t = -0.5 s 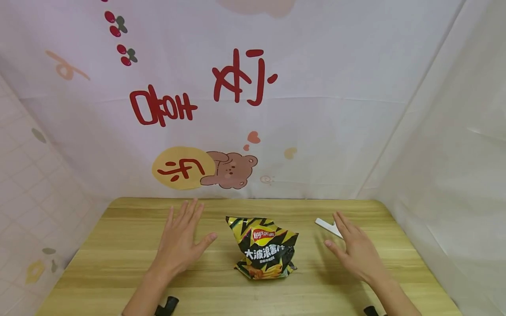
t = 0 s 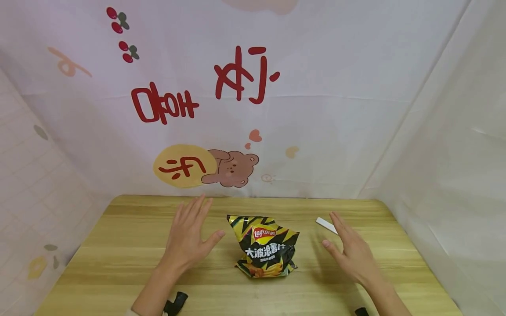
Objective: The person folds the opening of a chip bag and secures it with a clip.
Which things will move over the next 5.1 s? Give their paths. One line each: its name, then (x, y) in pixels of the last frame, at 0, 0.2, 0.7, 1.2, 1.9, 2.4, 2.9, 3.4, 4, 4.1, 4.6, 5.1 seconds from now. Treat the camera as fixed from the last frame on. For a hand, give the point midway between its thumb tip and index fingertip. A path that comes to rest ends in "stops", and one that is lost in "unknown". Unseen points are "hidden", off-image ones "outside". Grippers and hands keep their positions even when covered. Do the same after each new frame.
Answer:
left hand: (218, 215) (222, 215) (231, 214) (245, 213) (262, 215) (270, 218) (267, 217) (268, 218) (267, 219) (267, 220) (264, 220) (261, 222)
right hand: (329, 228) (326, 228) (320, 227) (312, 229) (304, 232) (299, 234) (297, 237) stops

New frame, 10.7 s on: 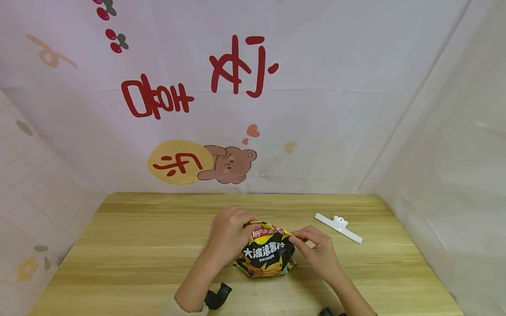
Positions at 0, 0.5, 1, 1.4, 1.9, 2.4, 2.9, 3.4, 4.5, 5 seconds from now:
right hand: (292, 240) (290, 239) (301, 233) (316, 226) (328, 218) (333, 216) (335, 222) (337, 226) stops

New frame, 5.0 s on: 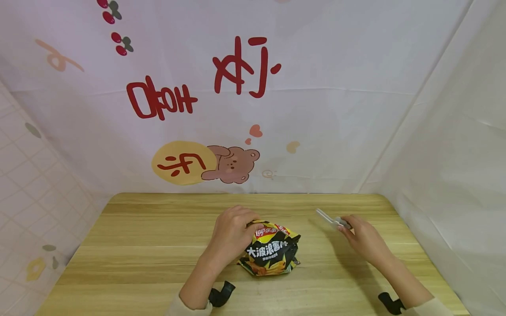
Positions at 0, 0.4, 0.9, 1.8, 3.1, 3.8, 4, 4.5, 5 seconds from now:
white bag clip: (338, 224) (337, 223) (333, 223) (325, 237) (314, 240) (306, 239) (305, 238) (300, 236) (295, 234)
right hand: (341, 226) (342, 226) (340, 227) (330, 239) (320, 242) (312, 240) (311, 240) (306, 237) (302, 237)

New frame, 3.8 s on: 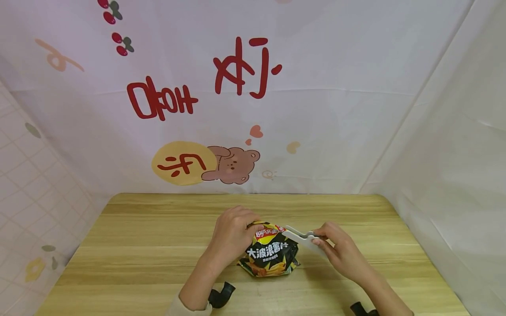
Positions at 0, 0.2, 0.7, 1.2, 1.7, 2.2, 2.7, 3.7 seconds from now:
white bag clip: (307, 241) (305, 239) (301, 237) (295, 235) (289, 233) (286, 232) (283, 230) (280, 229)
right hand: (313, 242) (311, 241) (307, 239) (303, 238) (298, 235) (295, 234) (292, 233) (289, 232)

